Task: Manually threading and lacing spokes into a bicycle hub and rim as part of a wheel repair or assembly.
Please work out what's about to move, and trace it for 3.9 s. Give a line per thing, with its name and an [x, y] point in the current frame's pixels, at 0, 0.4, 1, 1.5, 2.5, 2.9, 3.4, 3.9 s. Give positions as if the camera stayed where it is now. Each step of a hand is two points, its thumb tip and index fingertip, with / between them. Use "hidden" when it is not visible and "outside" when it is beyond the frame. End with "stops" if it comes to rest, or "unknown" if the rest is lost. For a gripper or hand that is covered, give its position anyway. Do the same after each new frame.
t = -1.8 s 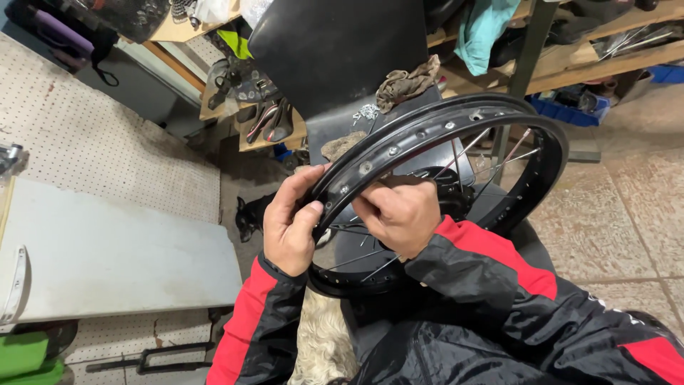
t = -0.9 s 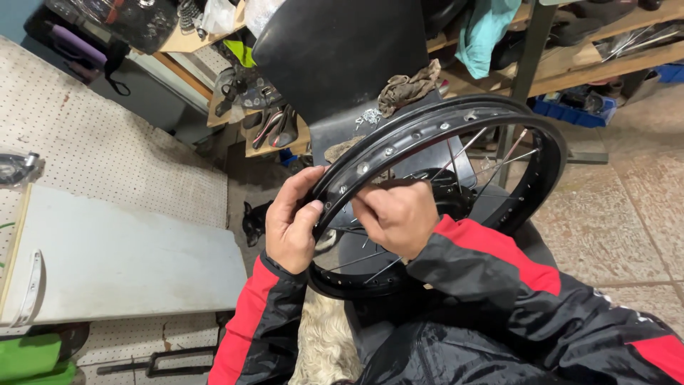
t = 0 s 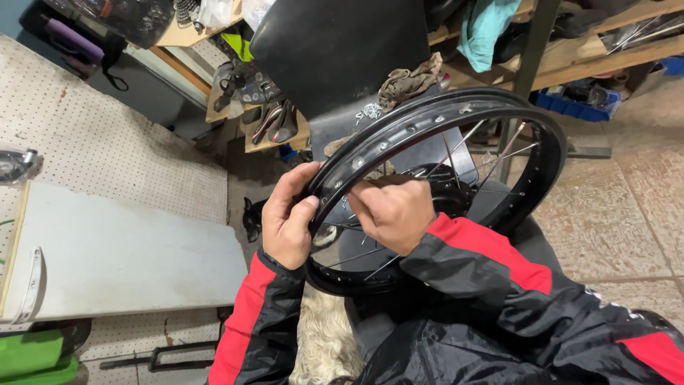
black bicycle wheel with hub motor: [433, 194] [436, 194] [423, 189] [417, 193] [414, 194] [398, 202] stops
left hand: [311, 202]/[315, 167] [314, 202]/[316, 167] [298, 182]/[302, 153] [290, 176]/[304, 157] [322, 238]/[314, 232] [330, 189]/[329, 180] [331, 180]/[332, 174] [333, 178]/[337, 169]
right hand: [349, 198]/[349, 188] [351, 199]/[348, 192] [393, 186]/[401, 151] [396, 181]/[404, 157] [401, 199]/[392, 171] [393, 178]/[389, 168] [398, 179]/[388, 170] [397, 171]/[389, 167]

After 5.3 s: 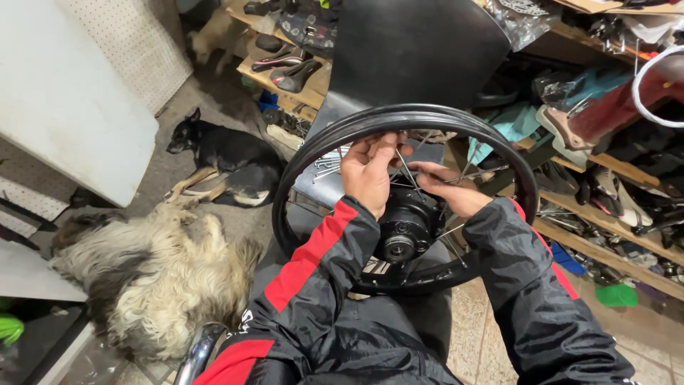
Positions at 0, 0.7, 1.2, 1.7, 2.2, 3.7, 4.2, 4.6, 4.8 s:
black bicycle wheel with hub motor: [405, 201] [406, 199] [411, 202] [411, 208] [406, 235] [421, 250] [426, 252] [438, 240] [440, 236]
silver metal spoke: [405, 166] [407, 160] [405, 158] [409, 169] [408, 225] hidden hidden hidden [453, 227]
silver metal spoke: hidden hidden hidden hidden hidden [410, 149] [424, 174] [426, 265] [437, 270]
left hand: [391, 136]/[394, 130] [389, 148]/[399, 135] [425, 183]/[411, 154] [411, 181]/[410, 168] [332, 123]/[335, 117] [416, 135]/[419, 129] [432, 157]/[431, 159] [434, 178]/[439, 178] [433, 159]/[442, 157]
right hand: [419, 177]/[407, 169] [424, 176]/[411, 169] [444, 163]/[422, 174] [443, 166]/[421, 178] [445, 212]/[425, 205] [477, 238]/[462, 230] [478, 244]/[467, 236] [489, 227]/[464, 212] [495, 214]/[455, 202]

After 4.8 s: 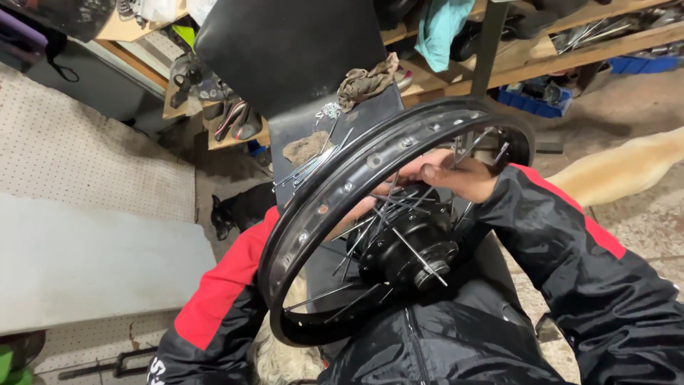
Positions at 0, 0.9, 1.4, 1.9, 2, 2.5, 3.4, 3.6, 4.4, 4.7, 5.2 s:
black bicycle wheel with hub motor: [398, 222] [392, 210] [390, 208] [390, 209] [391, 207] [398, 207] [375, 212] [373, 216] [366, 209] [349, 211] [361, 207]
silver metal spoke: [404, 205] [367, 177] [360, 177] [361, 178] [366, 178] [378, 183] hidden hidden hidden hidden hidden
silver metal spoke: [417, 255] [392, 241] [392, 263] [389, 260] [374, 251] [343, 230] [357, 187] [359, 191] [341, 173] [332, 189] [330, 181]
left hand: [338, 164]/[349, 151] [405, 275]/[416, 254] [372, 277]/[364, 262] [398, 304]/[414, 281] [383, 302]/[394, 285] [312, 235]/[317, 220] [340, 170]/[355, 168] [344, 173]/[358, 171] [299, 231]/[296, 214] [246, 167]/[250, 160] [324, 139]/[327, 138]
right hand: [428, 169]/[396, 177] [400, 157]/[385, 175] [393, 160]/[382, 175] [397, 161]/[384, 176] [399, 161]/[384, 176] [408, 156]/[391, 179] [449, 177]/[435, 193] [438, 207]/[446, 201] [349, 181]/[339, 173] [337, 192]/[334, 196] [358, 193]/[357, 192]

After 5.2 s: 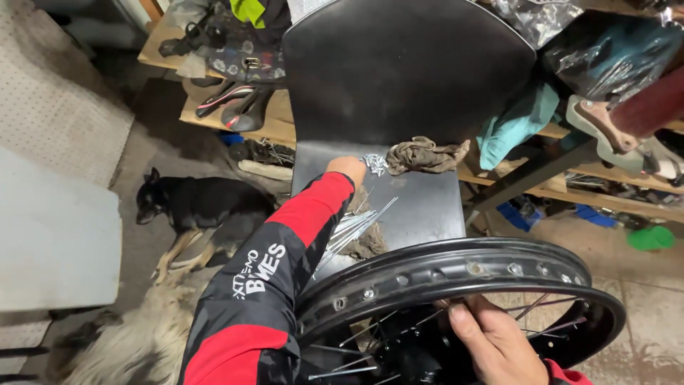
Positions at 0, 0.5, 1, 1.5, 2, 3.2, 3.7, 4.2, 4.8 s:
black bicycle wheel with hub motor: [449, 326] [438, 315] [451, 322] [530, 378] [532, 374] [541, 382] [512, 358] [488, 368] [473, 370]
silver metal spoke: [438, 291] [435, 277] [433, 263] hidden hidden hidden hidden hidden hidden
small silver spoke nipple: hidden hidden hidden [497, 321] [484, 308] hidden outside hidden hidden
left hand: [356, 174]/[357, 173] [355, 171]/[356, 172] [379, 199]/[383, 186] [483, 326]/[505, 310] [467, 317]/[491, 302] [455, 332]/[500, 311] outside [465, 320]/[454, 298] [457, 305]/[465, 289]
right hand: [456, 312]/[438, 298] [441, 290]/[428, 286] [448, 279]/[434, 279] [479, 316]/[468, 307] [482, 319]/[475, 311] [474, 329]/[468, 315] [471, 323]/[464, 312] [470, 320]/[463, 311] [474, 317]/[463, 291]

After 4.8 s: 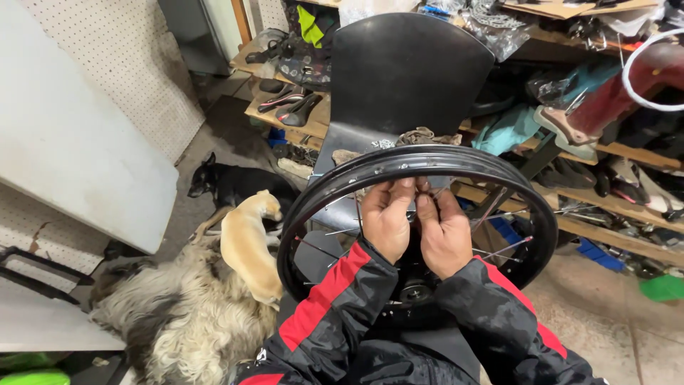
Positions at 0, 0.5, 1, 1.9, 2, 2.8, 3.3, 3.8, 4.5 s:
black bicycle wheel with hub motor: [417, 237] [416, 237] [419, 233] [431, 233] [442, 234] [441, 238] [438, 231] stops
left hand: [409, 180]/[417, 175] [415, 178]/[412, 163] [420, 181]/[420, 170] [395, 199]/[399, 162] [395, 191]/[406, 155] [400, 181]/[424, 171] [382, 189]/[405, 175] [373, 195]/[397, 174] [369, 192]/[389, 175]
right hand: [421, 197]/[418, 185] [421, 196]/[416, 184] [426, 193]/[419, 183] [418, 198]/[415, 202] [414, 201]/[414, 199] [410, 206]/[409, 200] [401, 202]/[397, 195] [397, 200]/[391, 196] [396, 198]/[391, 193]

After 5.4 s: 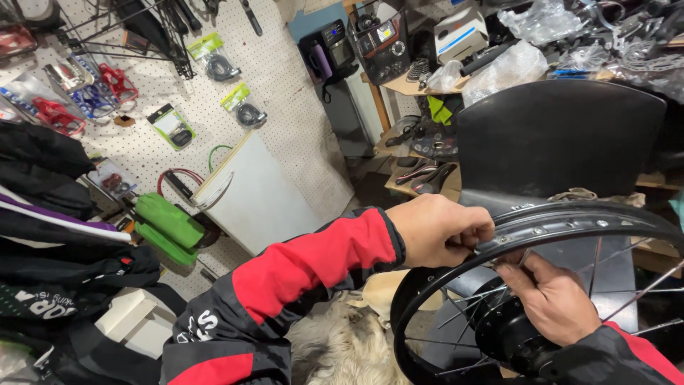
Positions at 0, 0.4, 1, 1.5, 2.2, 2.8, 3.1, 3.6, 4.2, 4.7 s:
black bicycle wheel with hub motor: [554, 308] [552, 312] [563, 320] [574, 326] [568, 326] [560, 323] [560, 318] [554, 318] [577, 322] [578, 320]
left hand: [464, 255]/[481, 238] [469, 258]/[483, 256] [483, 262]/[496, 260] [500, 261]/[517, 248] [479, 261]/[492, 258] [475, 267]/[505, 254] [472, 258]/[509, 229] [473, 261]/[516, 238] [475, 265]/[528, 233] [471, 267]/[520, 231]
right hand: [502, 268]/[503, 265] [503, 271]/[501, 265] [518, 281]/[517, 271] [521, 280]/[523, 276] [510, 281]/[515, 274] [503, 282]/[510, 273] [504, 281]/[509, 272] [499, 279]/[506, 269] [500, 280]/[505, 269] [494, 279]/[506, 275]

